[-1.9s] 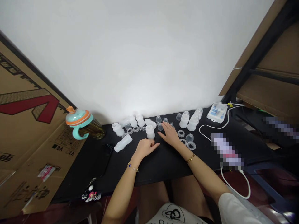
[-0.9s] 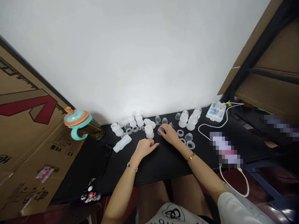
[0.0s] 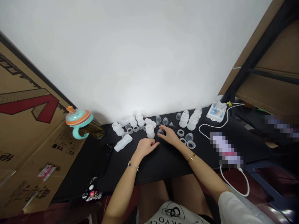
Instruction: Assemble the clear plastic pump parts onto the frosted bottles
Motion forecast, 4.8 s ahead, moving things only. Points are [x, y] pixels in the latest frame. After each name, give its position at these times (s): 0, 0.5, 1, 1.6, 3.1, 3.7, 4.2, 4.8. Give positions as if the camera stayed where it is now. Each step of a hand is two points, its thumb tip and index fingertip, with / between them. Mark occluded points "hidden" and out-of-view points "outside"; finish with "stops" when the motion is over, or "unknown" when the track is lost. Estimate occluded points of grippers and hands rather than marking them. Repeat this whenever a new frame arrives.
frosted baby bottle: [150, 131] [150, 131] [150, 131] [150, 132] [152, 135] [153, 136] [153, 136] [157, 139]
clear dome cap: [160, 133] [160, 133] [161, 128] [161, 129] [161, 129] [160, 131] [160, 132] [166, 125]
left hand: [158, 143]/[153, 147] [158, 142]/[153, 147] [155, 137]/[151, 145] [150, 132]/[144, 127] [153, 134]/[153, 132] [153, 133]/[155, 133] [153, 134]/[155, 133] [158, 138]/[158, 138]
right hand: [159, 134]/[158, 127] [159, 133]/[160, 130] [163, 124]/[162, 126] [163, 125]/[161, 127] [163, 125]/[161, 126] [160, 128]/[158, 128] [160, 128]/[158, 130] [168, 121]/[166, 122]

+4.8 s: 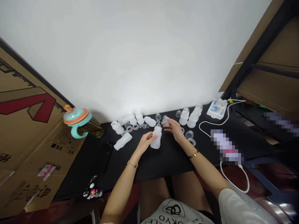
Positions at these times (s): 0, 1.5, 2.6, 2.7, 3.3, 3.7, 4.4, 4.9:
clear dome cap: [165, 123] [163, 125] [162, 127] stops

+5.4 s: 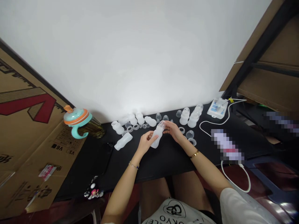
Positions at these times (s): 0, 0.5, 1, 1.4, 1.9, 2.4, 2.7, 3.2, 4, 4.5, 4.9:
clear dome cap: [161, 127] [161, 127] [161, 127] [161, 127] [161, 127] [161, 126] [160, 127] [158, 129] [156, 135] [155, 138] [155, 138]
left hand: [158, 135]/[157, 135] [158, 136]/[158, 135] [159, 136]/[158, 135] [159, 136]/[158, 135] [158, 135]/[158, 136] [159, 136]/[158, 134] [160, 138]/[159, 133] [159, 137]/[156, 129] [157, 139]/[154, 127] [158, 141]/[156, 130] [160, 143]/[156, 130]
right hand: [164, 122]/[162, 123] [164, 123]/[161, 122] [164, 123]/[161, 123] [164, 123]/[161, 123] [163, 123]/[161, 122] [163, 124]/[160, 121] [162, 125]/[159, 121] [159, 131]/[158, 124] [158, 137]/[154, 131] [159, 139]/[154, 132] [159, 140]/[153, 133]

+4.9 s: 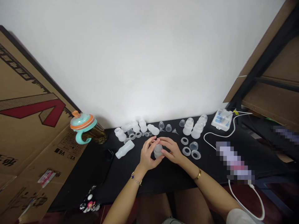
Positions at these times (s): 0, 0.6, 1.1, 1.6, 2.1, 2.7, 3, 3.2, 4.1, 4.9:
frosted baby bottle: [159, 152] [159, 152] [159, 153] [159, 153] [159, 154] [160, 154] [159, 152] [159, 149] [165, 142] [169, 140]
clear dome cap: [158, 149] [158, 148] [158, 148] [158, 149] [158, 149] [158, 149] [158, 145] [159, 141] [168, 130] [172, 129]
left hand: [162, 154]/[159, 140] [161, 152]/[159, 140] [156, 148]/[160, 142] [157, 148]/[159, 142] [157, 149]/[159, 143] [156, 150]/[159, 143] [160, 151]/[158, 138] [161, 150]/[156, 135] [164, 151]/[161, 136] [165, 152]/[163, 138]
right hand: [162, 151]/[156, 142] [161, 150]/[156, 143] [163, 149]/[156, 144] [162, 150]/[156, 145] [161, 148]/[156, 145] [159, 149]/[156, 145] [161, 146]/[157, 140] [161, 143]/[159, 136] [170, 132]/[171, 126] [174, 129]/[175, 124]

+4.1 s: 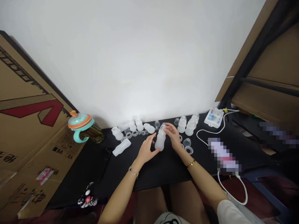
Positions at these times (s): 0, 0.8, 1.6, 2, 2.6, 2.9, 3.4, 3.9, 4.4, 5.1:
frosted baby bottle: [160, 139] [164, 137] [213, 131] [205, 127] [202, 127] [201, 127] [198, 125] stops
clear dome cap: [163, 128] [166, 127] [229, 128] [218, 125] [212, 124] [208, 122] [202, 120] [199, 119] stops
left hand: [159, 148]/[156, 134] [160, 149]/[158, 135] [159, 149]/[158, 137] [159, 149]/[158, 138] [160, 149]/[159, 139] [160, 149]/[159, 140] [160, 150]/[160, 141] [161, 150]/[160, 141] [161, 149]/[160, 144] [155, 144]/[154, 141]
right hand: [164, 129]/[165, 124] [168, 127]/[169, 122] [235, 129]/[237, 125] [222, 124]/[225, 121] [213, 122]/[216, 120] [206, 121]/[209, 118] [201, 120]/[203, 116] [199, 120]/[201, 115] [203, 122]/[206, 116] [157, 143]/[156, 141]

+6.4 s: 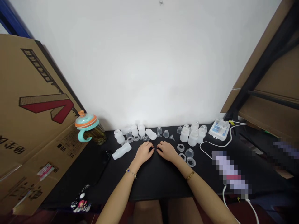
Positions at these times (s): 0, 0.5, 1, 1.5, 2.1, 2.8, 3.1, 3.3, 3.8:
translucent screw ring: [136, 138] [136, 138] [136, 138] [136, 138] [141, 142] [152, 150] [155, 146] [156, 144] [154, 143]
left hand: [153, 148]/[154, 148] [153, 148]/[154, 147] [144, 143]/[142, 137] [139, 141]/[139, 138] [146, 140]/[144, 143] [151, 141]/[153, 150] [151, 142]/[152, 148] [153, 143]/[154, 147] [153, 144]/[153, 142]
right hand: [158, 149]/[158, 148] [159, 148]/[158, 147] [160, 148]/[159, 147] [159, 149]/[158, 148] [159, 148]/[157, 147] [154, 150]/[153, 152] [157, 145]/[157, 148] [158, 143]/[158, 146] [157, 146]/[157, 143]

